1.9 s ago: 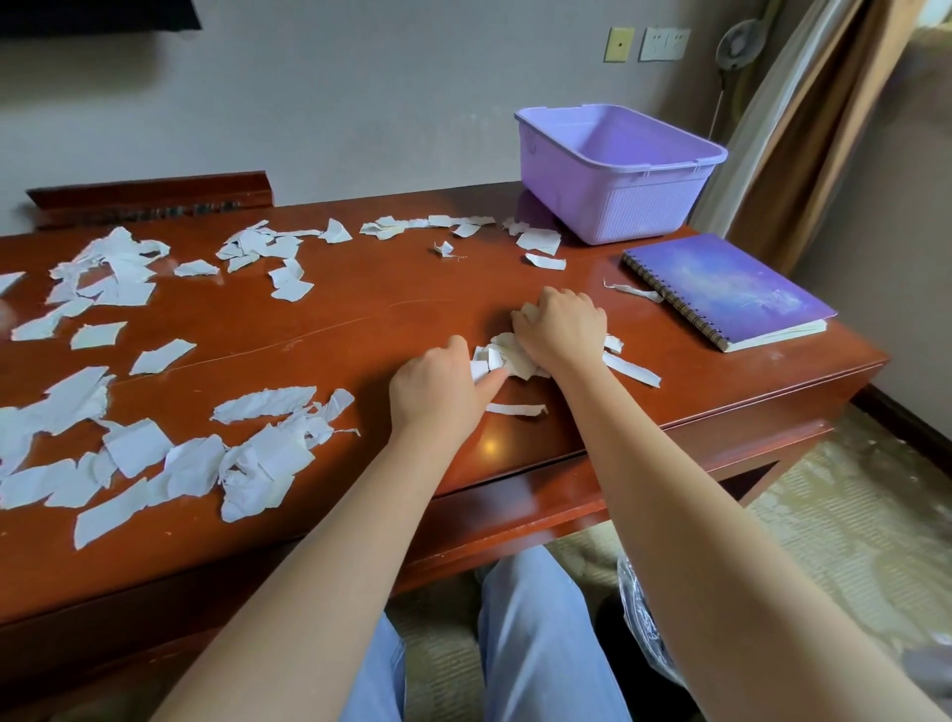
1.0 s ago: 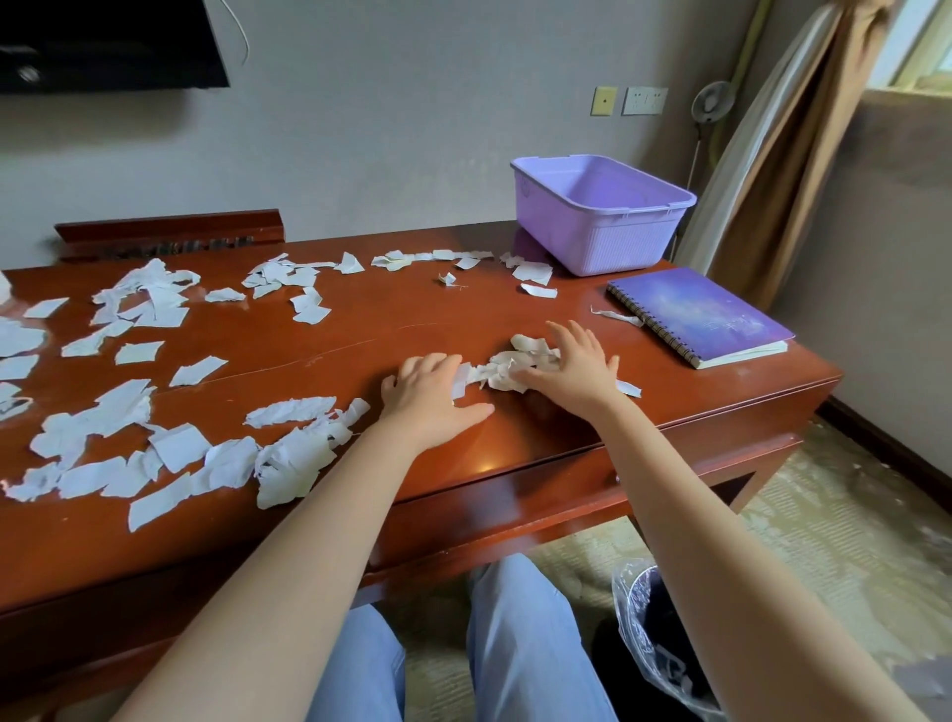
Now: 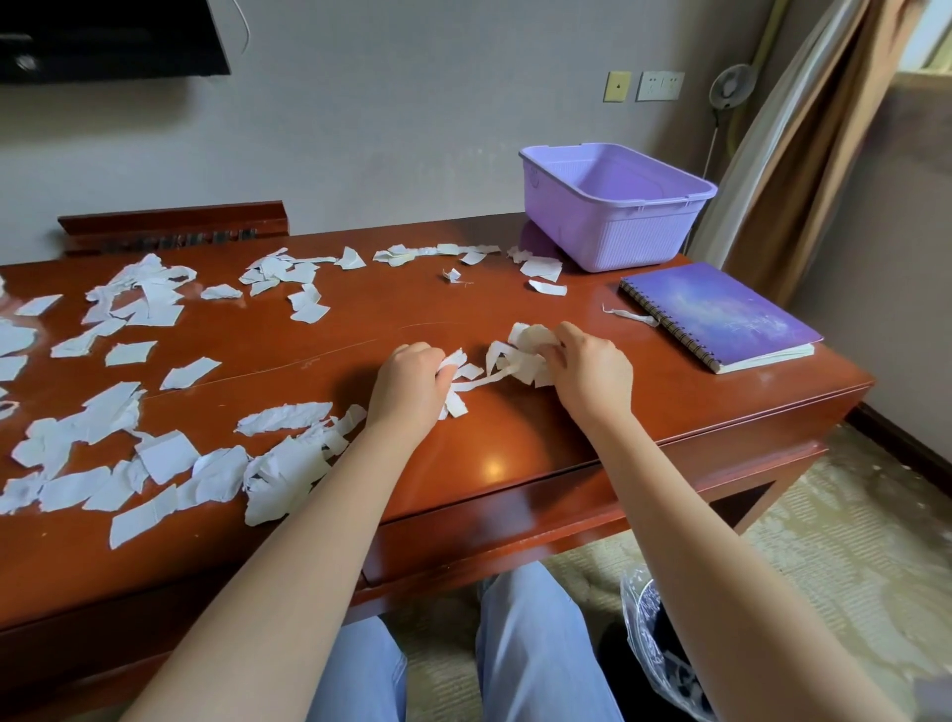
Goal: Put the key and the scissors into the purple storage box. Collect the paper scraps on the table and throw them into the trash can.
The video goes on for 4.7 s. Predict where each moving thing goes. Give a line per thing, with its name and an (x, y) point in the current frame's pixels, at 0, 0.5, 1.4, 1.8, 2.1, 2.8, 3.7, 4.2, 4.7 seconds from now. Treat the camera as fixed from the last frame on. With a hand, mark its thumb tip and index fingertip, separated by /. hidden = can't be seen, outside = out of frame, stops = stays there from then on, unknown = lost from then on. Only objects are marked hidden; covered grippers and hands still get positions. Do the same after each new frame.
bunch of white paper scraps: (452, 362) (467, 296) (764, 425) (815, 535) (759, 573) hidden hidden hidden hidden
bunch of white paper scraps: (535, 341) (585, 297) (868, 446) (873, 561) (788, 606) hidden hidden hidden hidden
left hand: (447, 351)/(436, 347) (467, 296)/(459, 315) (767, 433)/(743, 458) (803, 539)/(790, 553) (755, 579)/(740, 587) (727, 625)/(714, 612) (752, 546)/(752, 548) (647, 387)/(655, 384) (466, 394)/(433, 339)
right hand: (554, 342)/(561, 350) (586, 291)/(590, 320) (869, 439)/(856, 449) (872, 559)/(858, 577) (790, 600)/(786, 605) (745, 643)/(745, 649) (823, 549)/(814, 539) (714, 404)/(703, 394) (521, 348)/(552, 329)

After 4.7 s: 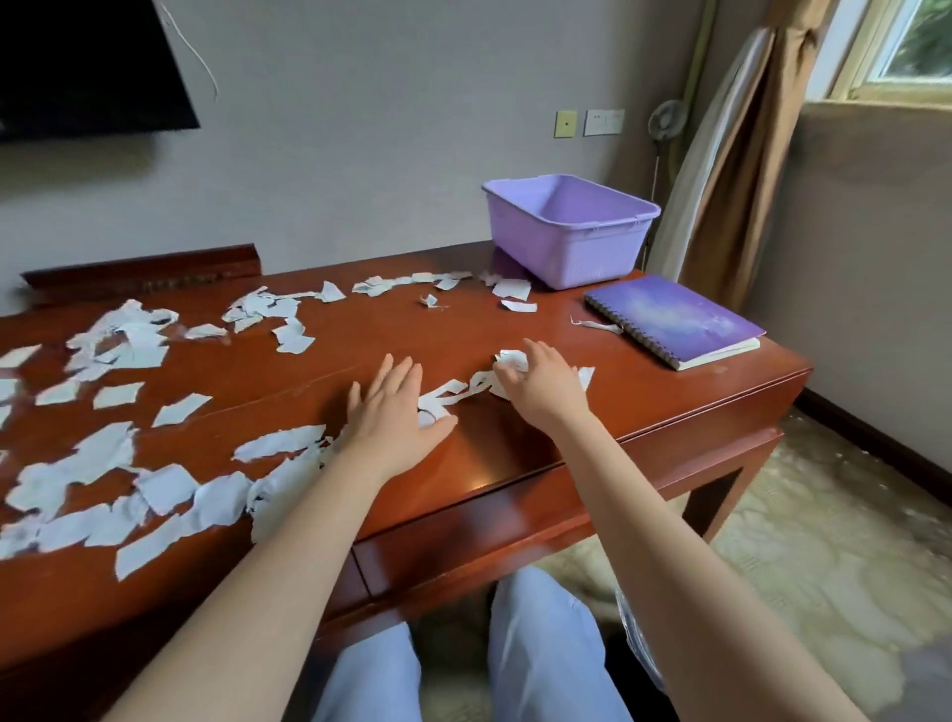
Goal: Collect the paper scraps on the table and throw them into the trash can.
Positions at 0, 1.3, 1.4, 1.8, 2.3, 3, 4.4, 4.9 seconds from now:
bunch of white paper scraps: (437, 402) (416, 415) (411, 416) (406, 413) (408, 373) (390, 330) (656, 343) (785, 482)
bunch of white paper scraps: (507, 368) (455, 381) (455, 381) (460, 382) (492, 367) (519, 335) (741, 383) (826, 520)
left hand: (453, 406)/(418, 358) (441, 416)/(419, 376) (440, 422)/(413, 374) (425, 416)/(405, 383) (402, 380)/(397, 376) (375, 319)/(370, 322) (663, 333)/(668, 356) (794, 469)/(788, 487)
right hand: (500, 360)/(527, 341) (437, 407)/(459, 343) (439, 407)/(457, 346) (470, 385)/(486, 385) (505, 368)/(497, 364) (531, 340)/(526, 346) (752, 384)/(742, 386) (834, 525)/(826, 522)

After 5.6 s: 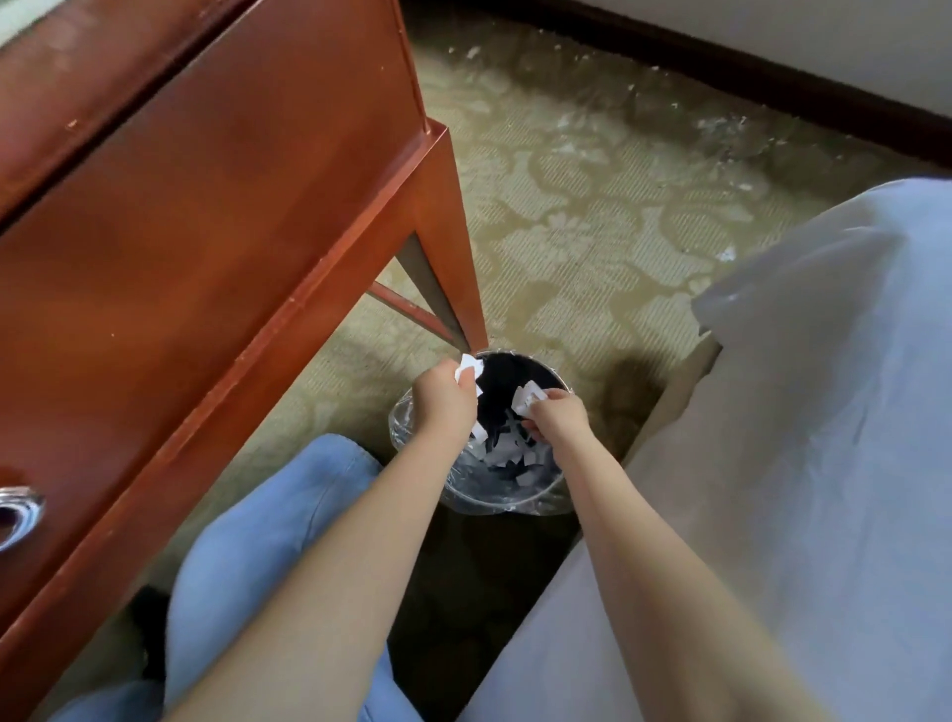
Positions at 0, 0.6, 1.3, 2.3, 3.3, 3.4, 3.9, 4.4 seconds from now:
left hand: (461, 366)/(461, 390) (476, 388)/(471, 407) (402, 371)/(414, 357) outside outside outside outside unknown
right hand: (540, 407)/(530, 396) (529, 403)/(522, 399) (518, 328)/(505, 312) outside outside outside outside unknown

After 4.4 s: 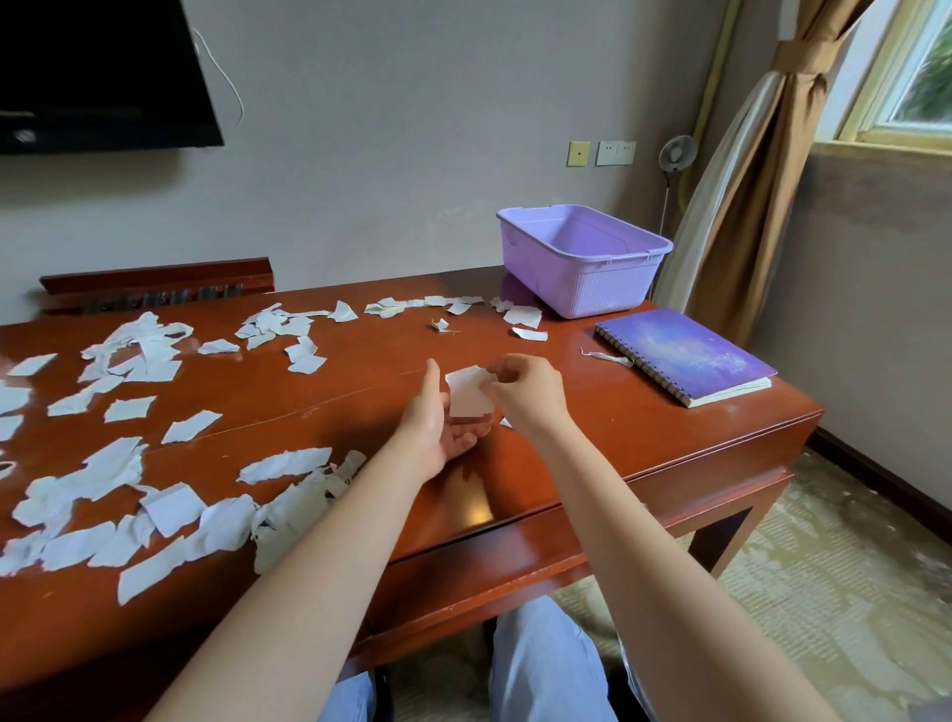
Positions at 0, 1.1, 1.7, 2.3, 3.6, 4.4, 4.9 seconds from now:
bunch of flat white paper scraps: (461, 402) (449, 404) (446, 401) (256, 409) (307, 455) (312, 447) (311, 467)
white paper scrap: (470, 390) (449, 403) (446, 400) (261, 408) hidden hidden hidden
bunch of crumpled white paper scraps: (295, 499) (295, 499) (295, 499) (295, 499) (330, 440) (343, 462) (359, 435)
left hand: (436, 360)/(481, 399) (437, 395)/(434, 392) (435, 392)/(427, 388) (236, 401)/(222, 391) (299, 444)/(281, 410) (311, 436)/(303, 421) (330, 467)/(310, 429)
right hand: (491, 380)/(483, 372) (511, 420)/(515, 421) (499, 411)/(514, 411) (328, 445)/(334, 446) (361, 417)/(358, 410) (343, 483)/(370, 457) (361, 437)/(390, 438)

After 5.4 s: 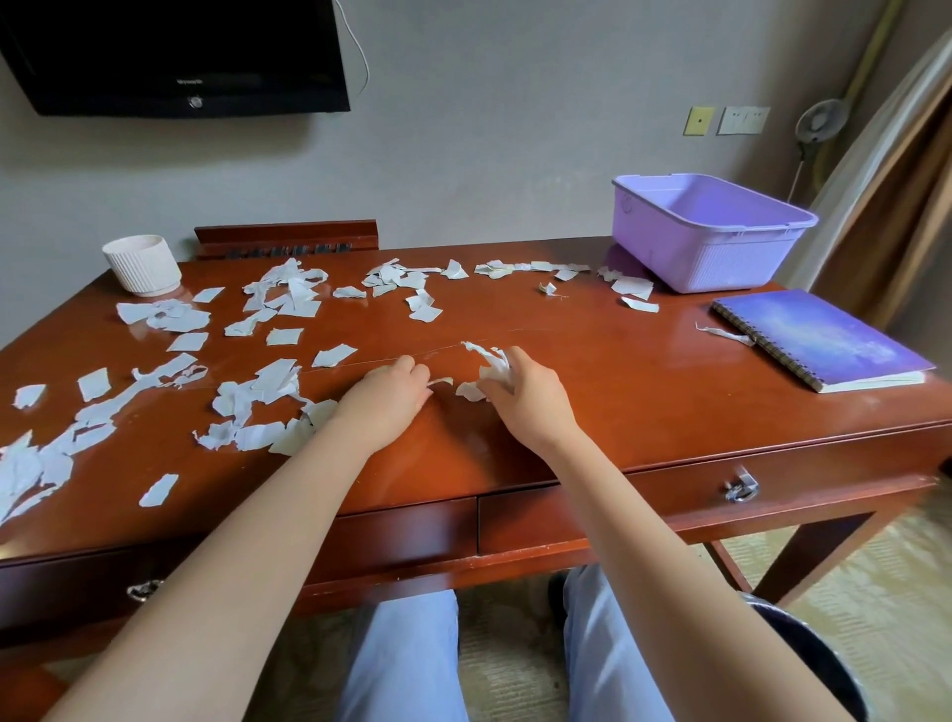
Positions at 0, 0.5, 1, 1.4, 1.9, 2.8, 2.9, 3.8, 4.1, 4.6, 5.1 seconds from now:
bunch of flat white paper scraps: (437, 383) (476, 334) (779, 395) (939, 548) (821, 622) hidden hidden hidden hidden hidden hidden
bunch of crumpled white paper scraps: (492, 365) (578, 323) (889, 417) outside (863, 672) hidden hidden hidden hidden hidden hidden
oblong white paper scrap: (640, 305) (640, 305) (640, 305) (640, 305) (640, 305) (640, 305) (640, 305) (640, 305) (640, 305) (640, 305) (616, 311)
left hand: (431, 377)/(425, 372) (476, 318)/(461, 312) (773, 382)/(770, 410) (929, 541)/(915, 558) (832, 614)/(812, 612) (835, 629)/(826, 631) (838, 629)/(830, 629) (857, 422)/(878, 422) (673, 327)/(680, 326) (585, 287)/(570, 271) (559, 273)/(548, 258)
right hand: (485, 376)/(510, 382) (558, 331)/(563, 324) (856, 406)/(856, 419) (950, 561)/(946, 574) (850, 666)/(850, 674) (833, 656)/(824, 663) (836, 650)/(825, 653) (866, 469)/(864, 458) (741, 364)/(734, 355) (613, 296)/(650, 279) (583, 272)/(600, 264)

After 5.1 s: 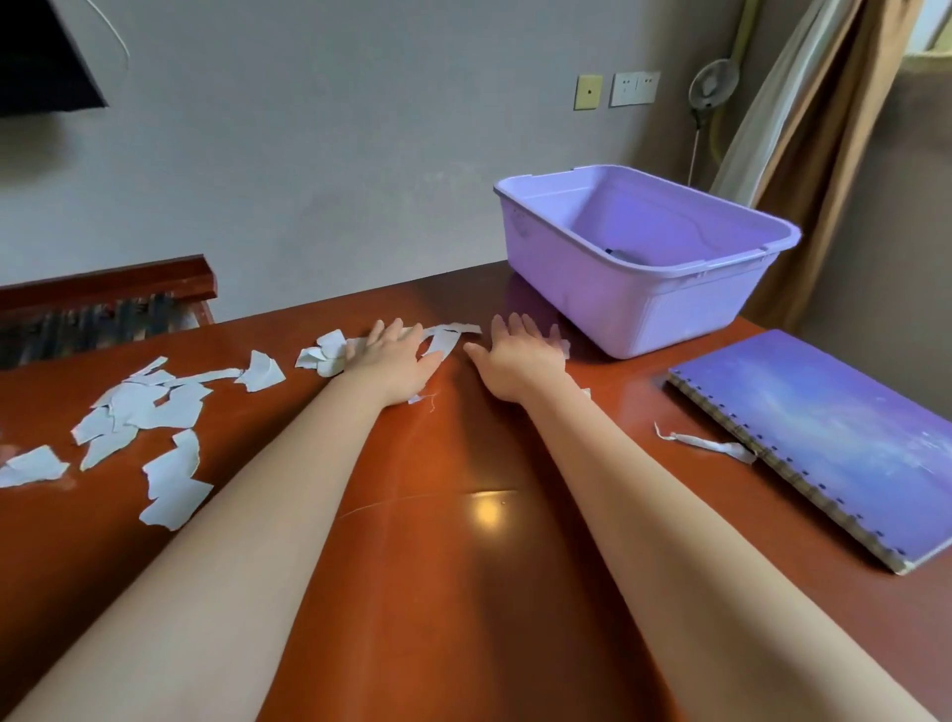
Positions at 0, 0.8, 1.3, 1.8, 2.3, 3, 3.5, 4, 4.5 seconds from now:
bunch of white paper scraps: (350, 351) (227, 481) (318, 557) (341, 545) (400, 540) (303, 568) (290, 530) (245, 456) (398, 436)
bunch of white paper scraps: (558, 345) (351, 506) (356, 612) hidden hidden (360, 614) (323, 620) (373, 531) (595, 519)
thin twisted paper strip: (707, 444) (707, 444) (707, 444) (667, 438) (472, 530) hidden hidden hidden hidden
oblong white paper scrap: (521, 412) (463, 468) (430, 697) stops
left hand: (435, 347)/(418, 318) (294, 509)/(315, 474) (255, 594)/(282, 552) (516, 569)/(490, 509) (358, 571)/(374, 526) (299, 669)/(258, 552) (251, 580)/(246, 547) (174, 537)/(185, 518) (377, 527)/(375, 520)
right hand: (471, 340)/(496, 317) (342, 470)/(340, 437) (354, 527)/(367, 471) (667, 455)/(703, 425) (461, 573)/(486, 513) (325, 687)/(384, 542) (355, 652)/(364, 645) (372, 556)/(383, 569) (575, 542)/(583, 543)

